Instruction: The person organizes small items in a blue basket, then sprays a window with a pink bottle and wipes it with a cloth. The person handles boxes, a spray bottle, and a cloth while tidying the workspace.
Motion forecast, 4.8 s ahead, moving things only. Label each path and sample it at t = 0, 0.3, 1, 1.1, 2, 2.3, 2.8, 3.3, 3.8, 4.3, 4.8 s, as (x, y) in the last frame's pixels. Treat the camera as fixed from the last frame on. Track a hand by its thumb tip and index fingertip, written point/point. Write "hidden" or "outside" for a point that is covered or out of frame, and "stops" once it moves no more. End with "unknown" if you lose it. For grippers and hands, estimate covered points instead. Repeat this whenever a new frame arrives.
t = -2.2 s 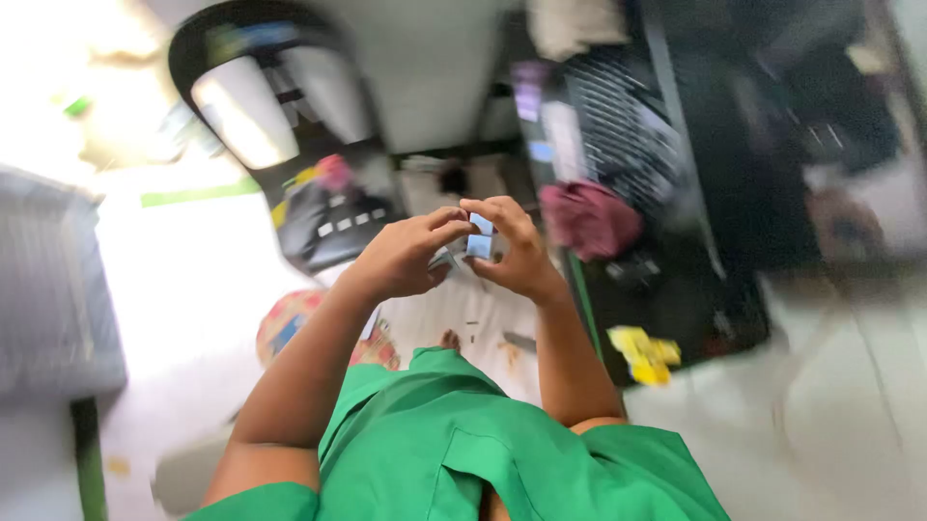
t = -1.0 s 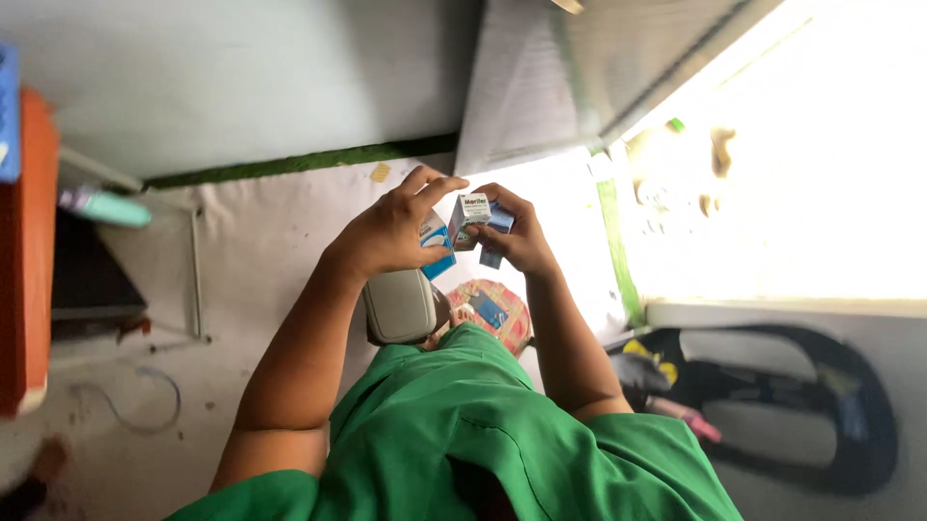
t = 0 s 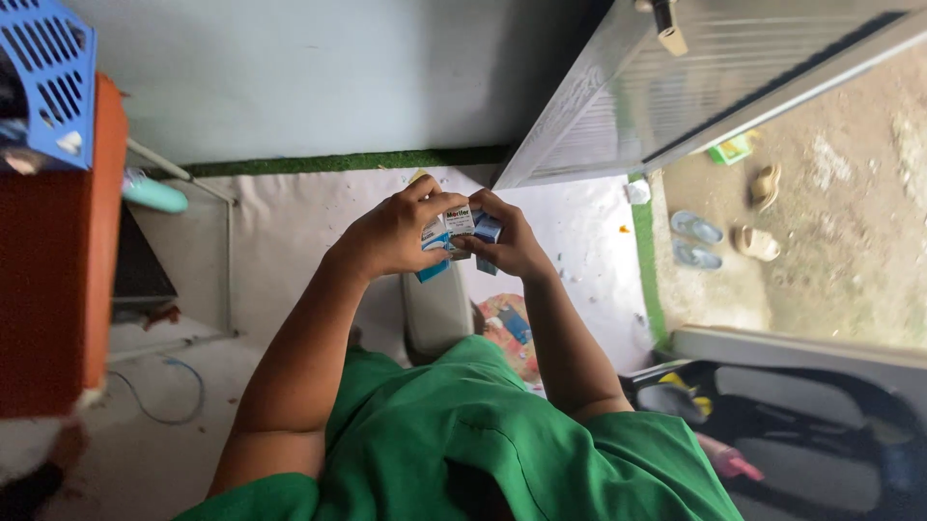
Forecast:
white and blue medicine boxes: (442, 236) (375, 235) (422, 277) (431, 280) outside outside outside outside outside outside hidden
pair of small light blue boxes: (487, 236) (396, 241) hidden hidden outside outside outside outside outside hidden hidden
left hand: (444, 260)/(465, 202) (372, 255)/(396, 207) (416, 301)/(443, 272) (422, 306)/(453, 276) outside outside outside outside outside (418, 313)/(427, 296) (286, 198)/(283, 174)
right hand: (454, 246)/(460, 217) (379, 246)/(394, 210) (417, 309)/(428, 266) (421, 306)/(432, 273) outside outside outside outside outside (424, 318)/(431, 302) (299, 193)/(300, 177)

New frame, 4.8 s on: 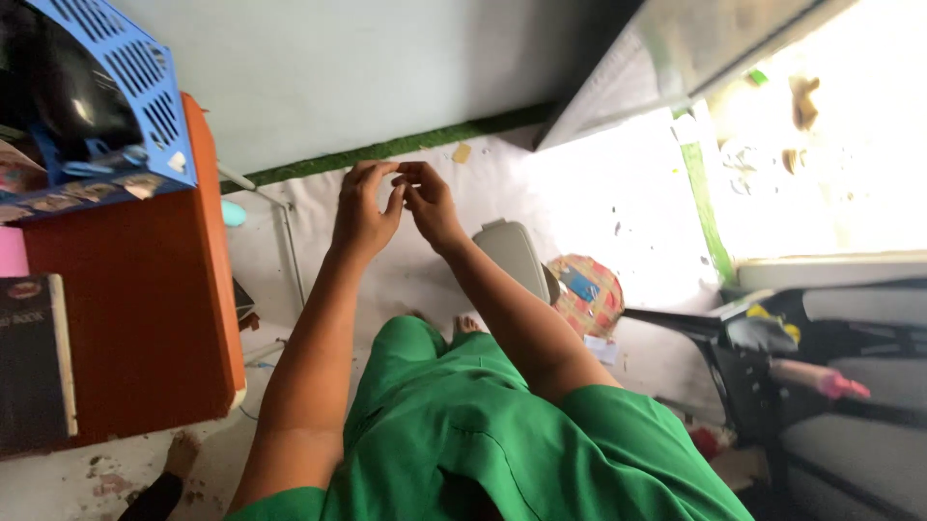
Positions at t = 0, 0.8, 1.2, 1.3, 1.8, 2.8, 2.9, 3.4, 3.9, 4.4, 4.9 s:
blue plastic organizer basket: (84, 116) outside outside outside outside (81, 42) (81, 40) (80, 45) (108, 59) (329, 124) (580, 231)
left hand: (399, 189)/(395, 166) (202, 68)/(182, 51) (191, 56)/(179, 41) (192, 56)/(179, 41) (226, 67)/(217, 51) outside outside outside (59, 126)/(63, 129) (239, 137)/(249, 139) (499, 180)/(505, 185)
right hand: (401, 183)/(398, 168) (214, 127)/(216, 120) (194, 113)/(196, 103) (193, 110)/(196, 99) (220, 108)/(224, 103) (256, 42)/(254, 43) (256, 40)/(253, 37) (272, 43)/(259, 46) (295, 65)/(291, 53) (463, 160)/(459, 157) (622, 287)/(611, 272)

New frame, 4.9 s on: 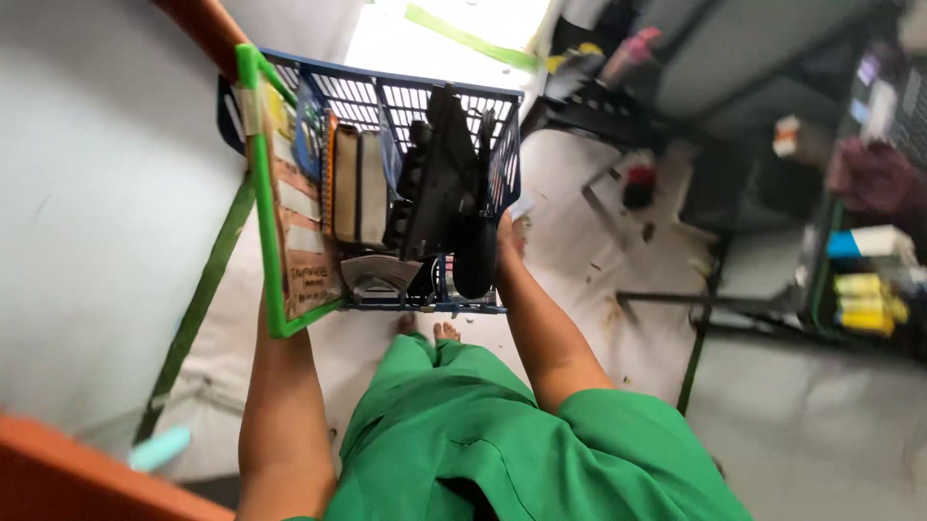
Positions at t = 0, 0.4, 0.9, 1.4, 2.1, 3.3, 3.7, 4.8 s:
blue plastic organizer basket: (388, 188) (553, 187) (669, 205) (675, 183) (674, 143) (734, 109) stops
dark gray keyboard: (437, 174) (437, 174) (437, 174) (437, 174) (437, 174) (823, 106) (835, 80) (879, 70)
left hand: (294, 201)/(307, 200) (483, 173)/(495, 179) (601, 171)/(607, 182) (628, 155)/(634, 163) (636, 127)/(639, 133) (857, 80)/(861, 60) (862, 74)/(851, 58) outside
right hand: (494, 194)/(478, 190) (633, 212)/(617, 197) (733, 245)/(707, 235) (741, 215)/(721, 210) (745, 179)/(729, 181) (845, 105)/(870, 85) (840, 92)/(868, 64) outside

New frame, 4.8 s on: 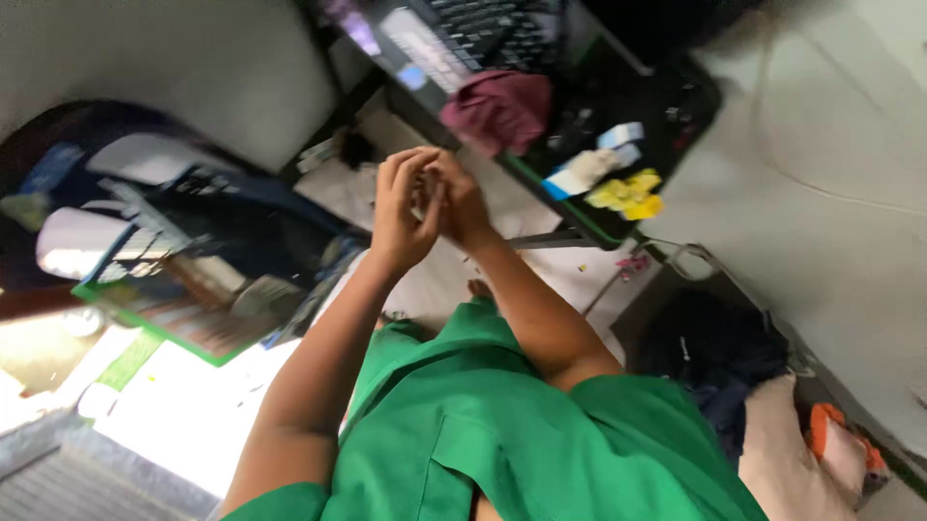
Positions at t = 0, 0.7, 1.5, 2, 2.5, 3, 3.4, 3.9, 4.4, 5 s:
white and blue medicine boxes: (578, 174) (590, 163) (330, 269) (272, 287) (254, 263) (237, 241) (226, 226) (237, 226) (247, 226) (269, 229)
dark gray keyboard: (167, 217) (167, 217) (167, 217) (157, 211) (158, 193) (135, 191) (115, 197) (97, 213) stops
left hand: (437, 189)/(433, 154) (575, 184)/(585, 136) (325, 288)/(285, 232) (207, 253)/(178, 209) (197, 230)/(186, 190) (183, 227)/(187, 194) (173, 228)/(174, 192) (160, 266)/(154, 246) (171, 272)/(163, 251) (221, 267)/(224, 256)
right hand: (426, 175)/(417, 168) (599, 175)/(594, 149) (349, 279)/(298, 255) (287, 289)/(267, 269) (230, 254)/(224, 237) (270, 230)/(258, 214) (266, 206)/(246, 196) (235, 219)/(247, 212) (266, 245)/(253, 228) (284, 244)/(272, 222)

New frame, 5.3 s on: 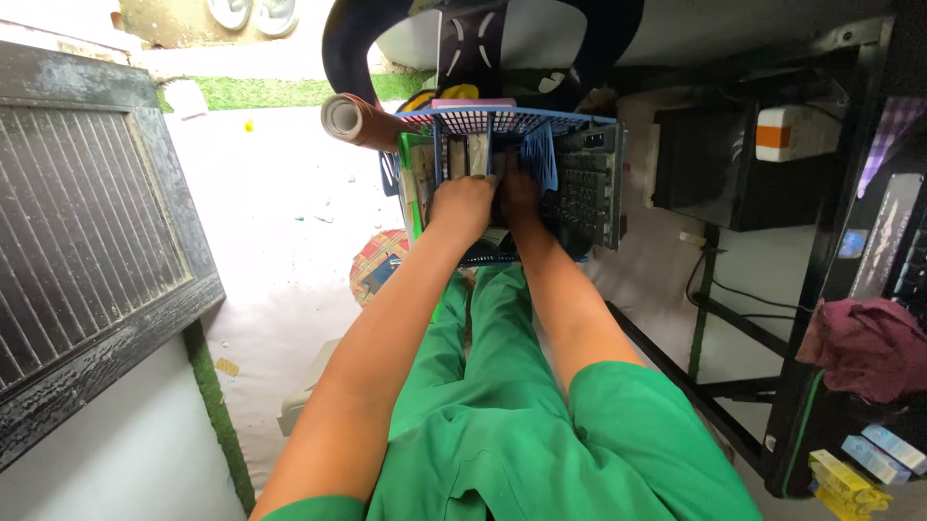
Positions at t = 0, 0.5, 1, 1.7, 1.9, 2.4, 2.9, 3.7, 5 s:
small yellow boxes: (847, 486) (847, 486) (847, 486) (847, 486) (847, 486) (847, 486) (847, 486) (847, 486) (808, 463)
left hand: (480, 195)/(488, 186) (481, 196)/(489, 190) (481, 198)/(489, 190) (482, 195)/(489, 189) (480, 197)/(490, 189) (481, 198)/(492, 186) (483, 207)/(496, 185) (699, 385)/(702, 377) (799, 464)/(811, 453)
right hand: (502, 180)/(507, 154) (501, 169)/(501, 159) (503, 173)/(507, 142) (505, 187)/(505, 165) (501, 189)/(490, 175) (511, 178)/(511, 162) (508, 196)/(506, 187) (700, 369)/(704, 354) (823, 501)/(866, 496)

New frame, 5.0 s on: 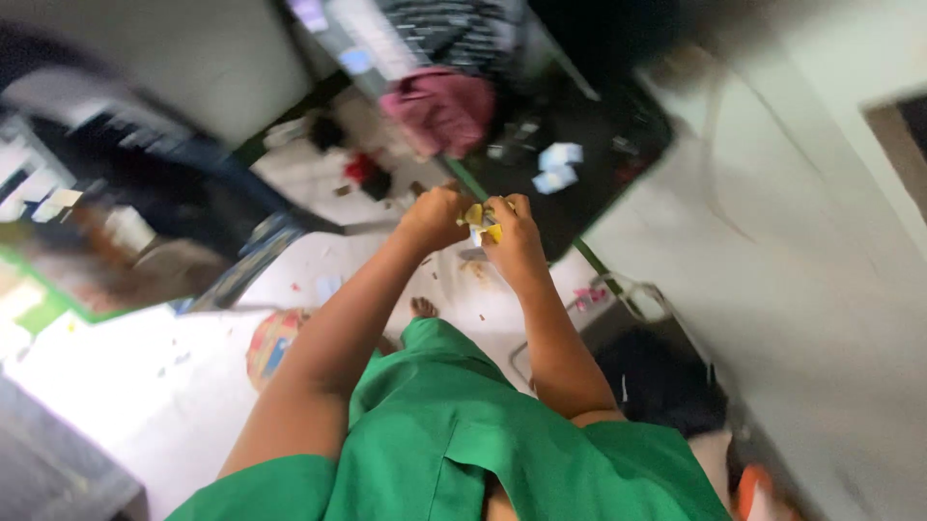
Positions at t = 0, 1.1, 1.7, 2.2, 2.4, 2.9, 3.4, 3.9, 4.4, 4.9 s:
small yellow boxes: (482, 223) (159, 224) (74, 216) (71, 218) (75, 218) (119, 226) (209, 238) (211, 231) (154, 238) (140, 236)
left hand: (467, 228)/(470, 213) (66, 236)/(52, 208) (53, 235)/(39, 208) (49, 237)/(39, 209) (51, 236)/(43, 210) (98, 242)/(93, 218) (171, 240)/(175, 234) (131, 264)/(144, 234) (137, 262)/(148, 242) (132, 244)/(106, 204)
right hand: (484, 237)/(486, 205) (216, 235)/(213, 213) (233, 213)/(238, 205) (232, 211)/(227, 210) (246, 221)/(246, 216) (232, 226)/(231, 217) (197, 244)/(204, 226) (237, 226)/(256, 221) (230, 204)/(222, 209) (236, 226)/(238, 199)

